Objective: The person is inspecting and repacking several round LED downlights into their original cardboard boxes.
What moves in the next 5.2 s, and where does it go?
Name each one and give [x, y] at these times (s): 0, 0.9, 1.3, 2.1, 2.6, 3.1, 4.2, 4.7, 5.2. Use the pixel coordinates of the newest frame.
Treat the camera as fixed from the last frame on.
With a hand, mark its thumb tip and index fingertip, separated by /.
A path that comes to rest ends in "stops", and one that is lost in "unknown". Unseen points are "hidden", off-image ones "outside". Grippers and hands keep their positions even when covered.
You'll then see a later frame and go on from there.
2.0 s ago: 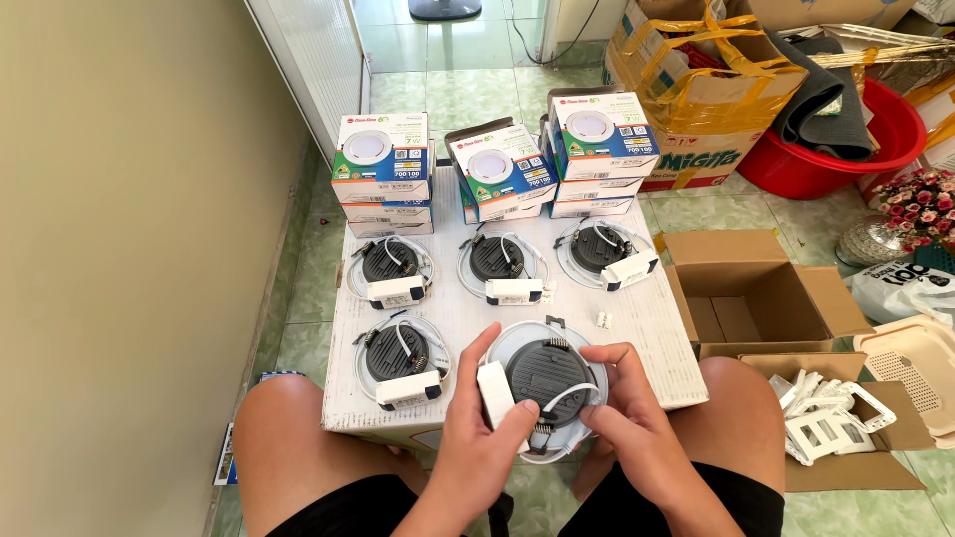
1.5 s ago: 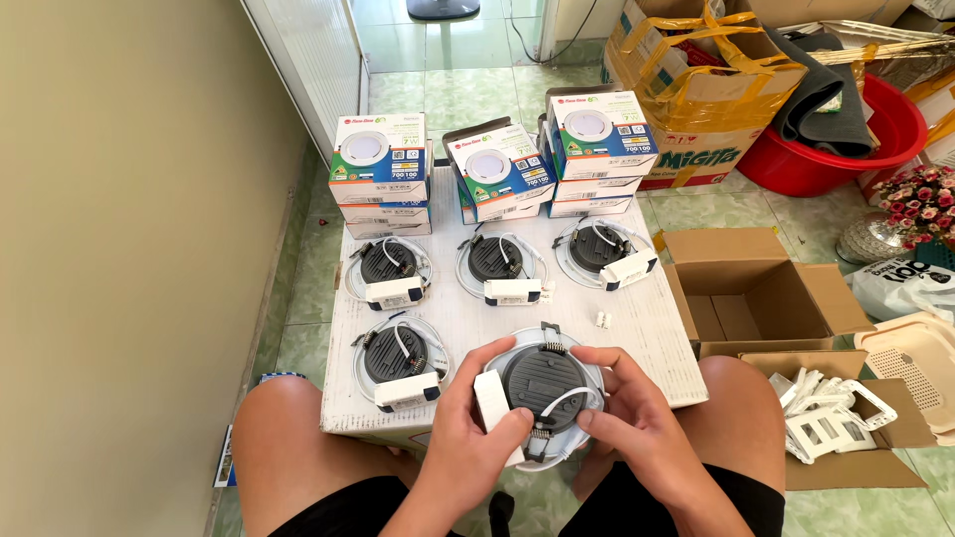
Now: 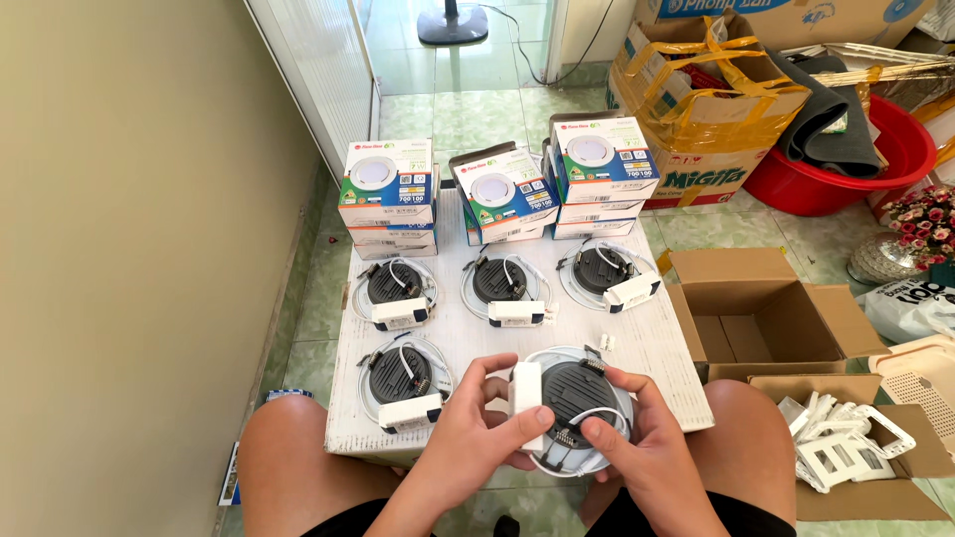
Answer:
round LED downlight with white driver: [571, 406] [634, 402] [631, 402] [642, 380] [605, 388] [597, 373] [566, 349] [563, 355] [565, 359]
white and blue downlight carton: [503, 192] [507, 182] [496, 192] [547, 443] [539, 480] [546, 483] [556, 402] stops
left hand: [547, 409]/[521, 363] [511, 185]/[452, 196] [491, 202]/[448, 205] [510, 440]/[532, 351] [529, 459]/[504, 427] [529, 459]/[539, 420] [520, 378]/[511, 330] [521, 385]/[512, 335] [519, 388]/[509, 342]
right hand: [590, 422]/[603, 376] [655, 422]/[674, 386] [649, 421]/[667, 383] [682, 401]/[677, 351] [639, 413]/[643, 353] [614, 390]/[627, 342] [648, 373]/[608, 341] [633, 363]/[606, 345] [617, 376]/[608, 352]

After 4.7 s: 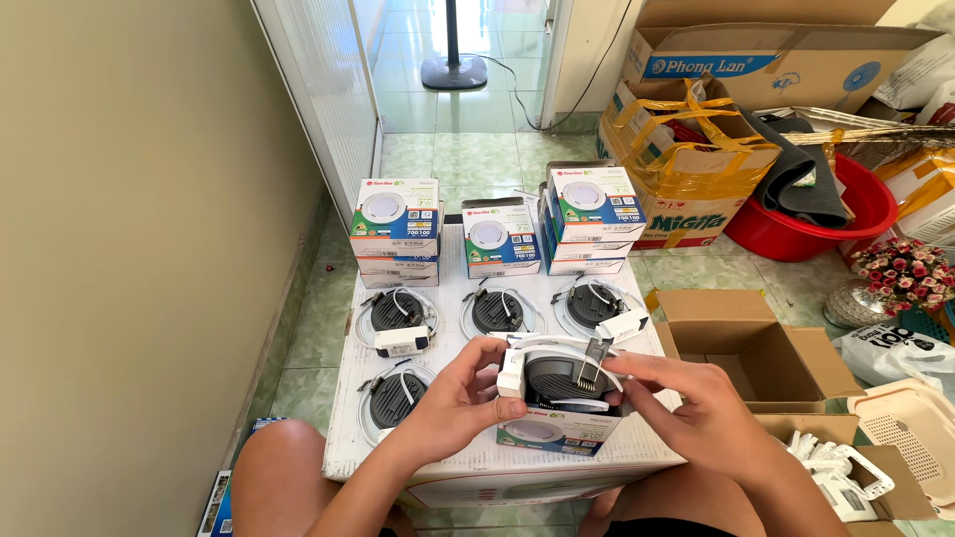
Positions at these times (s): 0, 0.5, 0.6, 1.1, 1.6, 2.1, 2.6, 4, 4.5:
round LED downlight with white driver: [564, 379] [566, 383] [565, 385] [559, 394] [558, 400] [552, 409] [547, 405] hidden hidden
white and blue downlight carton: [558, 422] [560, 423] [559, 424] [559, 420] [558, 422] [557, 418] [552, 414] [524, 384] [520, 378]
small white wire connector: hidden hidden hidden hidden hidden hidden hidden [583, 372] [551, 361]
left hand: [524, 407]/[516, 360] [522, 410]/[512, 366] [523, 410]/[512, 369] [521, 422]/[512, 381] [519, 422]/[518, 377] [521, 425]/[511, 384] [521, 441]/[496, 354] [498, 371]/[463, 328] [540, 381]/[545, 353]
right hand: [628, 387]/[604, 369] [614, 399]/[607, 376] [615, 398]/[606, 375] [619, 401]/[614, 404] [611, 412]/[597, 383] [599, 410]/[589, 404] [628, 406]/[606, 391] [588, 387]/[582, 363] [558, 381]/[552, 344]

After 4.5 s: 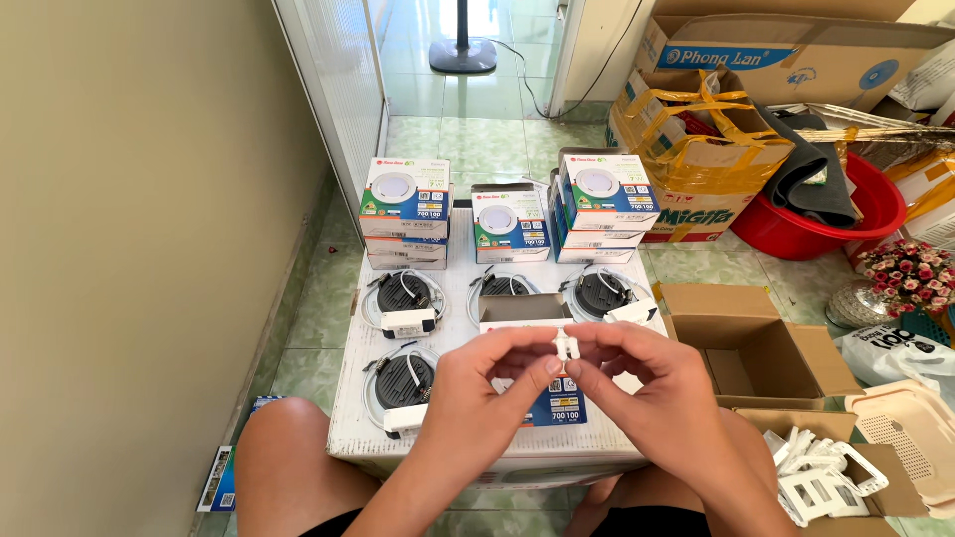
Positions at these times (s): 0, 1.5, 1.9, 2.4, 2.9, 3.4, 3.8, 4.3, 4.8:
small white wire connector: [566, 348] [581, 355] [583, 362] [581, 359] [578, 359] [584, 361] [581, 366] [584, 366] [587, 372]
left hand: [555, 367]/[560, 339] [572, 368]/[573, 345] [569, 368]/[578, 350] [572, 381]/[572, 346] [571, 383]/[570, 351] [578, 385]/[579, 355] [573, 384]/[576, 355] [576, 390]/[571, 341] [586, 393]/[581, 357]
right hand: [571, 368]/[566, 330] [604, 367]/[587, 345] [592, 374]/[582, 355] [587, 387]/[586, 348] [590, 384]/[582, 363] [590, 380]/[593, 363] [591, 386]/[583, 359] [591, 389]/[587, 361] [588, 394]/[592, 357]

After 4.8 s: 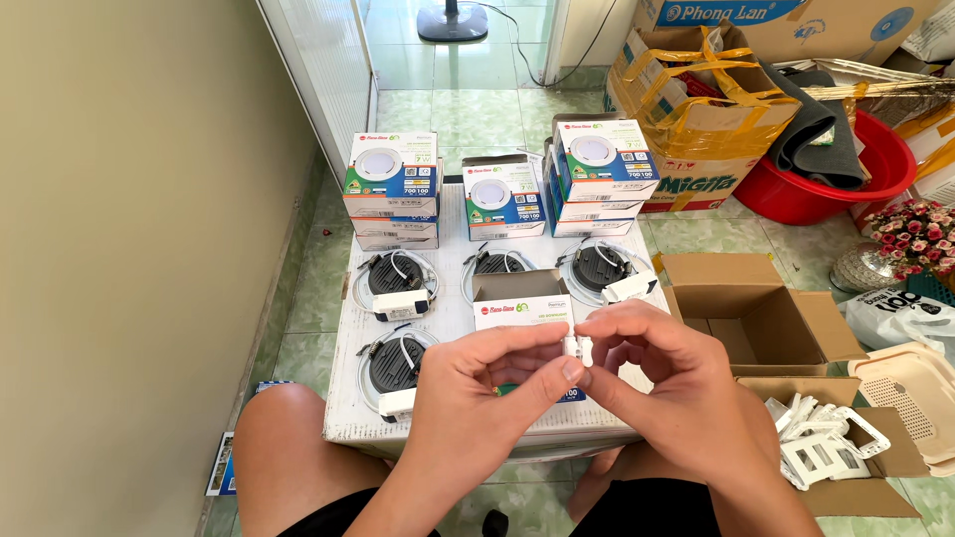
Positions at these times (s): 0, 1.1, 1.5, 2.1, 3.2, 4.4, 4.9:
white and blue downlight carton: [527, 340] [527, 340] [527, 340] [527, 340] [527, 340] [527, 348] [546, 332]
small white wire connector: [577, 349] [573, 351] [572, 353] [575, 351] [570, 353] [585, 318] [608, 328]
left hand: [576, 372]/[571, 334] [567, 365]/[570, 338] [562, 363]/[572, 338] [572, 371]/[568, 338] [568, 370]/[561, 347] [517, 339]/[466, 300] [507, 355]/[501, 321]
right hand: [579, 372]/[583, 334] [573, 376]/[576, 334] [575, 377]/[581, 338] [569, 372]/[578, 332] [567, 373]/[569, 337] [582, 331]/[588, 318] [613, 342]/[614, 331]

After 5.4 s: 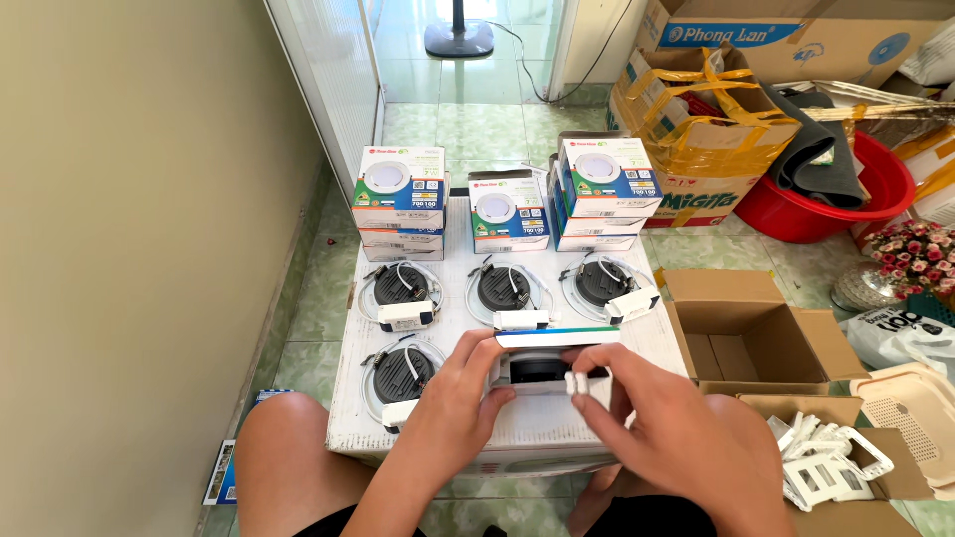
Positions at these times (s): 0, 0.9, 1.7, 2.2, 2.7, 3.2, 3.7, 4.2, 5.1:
round LED downlight with white driver: [537, 368] [539, 348] hidden hidden hidden hidden hidden hidden hidden
white and blue downlight carton: [552, 373] [545, 358] [544, 359] [545, 360] [498, 250] [397, 159] [399, 163] [391, 165] [391, 165]
left hand: [507, 391]/[510, 353] [494, 344]/[509, 326] [507, 365]/[516, 351] [516, 393]/[484, 327] [463, 258]/[444, 222] [365, 136]/[370, 161] [360, 152]/[343, 137] [368, 421]/[381, 355] [421, 441]/[405, 366]
right hand: [581, 401]/[577, 375] [630, 328]/[614, 300] [584, 361]/[576, 351] [578, 379]/[583, 321] [617, 358]/[624, 331] [584, 423]/[586, 409] [582, 424]/[580, 415] [453, 465]/[441, 411] [484, 419]/[473, 402]

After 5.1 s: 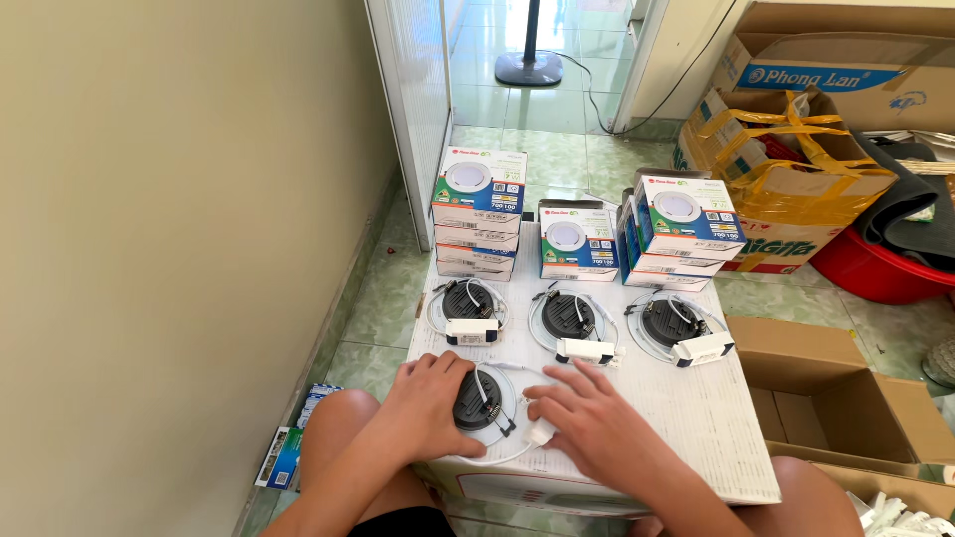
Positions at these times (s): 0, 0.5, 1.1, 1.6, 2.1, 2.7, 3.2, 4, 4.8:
round LED downlight with white driver: [476, 401] [494, 419] [474, 346] [498, 311] [705, 298] [704, 301] [700, 308] [709, 321] [726, 306]
left hand: [480, 453]/[469, 377] [464, 450]/[484, 360] [370, 378]/[470, 278] [319, 361]/[499, 207] [578, 312]/[667, 270] [610, 304]/[621, 266] [601, 316]/[610, 281] [604, 326]/[609, 314] [642, 322]/[633, 288]
right hand: [546, 441]/[537, 421] [617, 380]/[611, 347] [525, 447]/[527, 425] [562, 454]/[550, 451] [745, 360]/[765, 309] [758, 328]/[754, 296] [746, 345]/[743, 306] [766, 361]/[760, 322] [768, 311]/[756, 296]

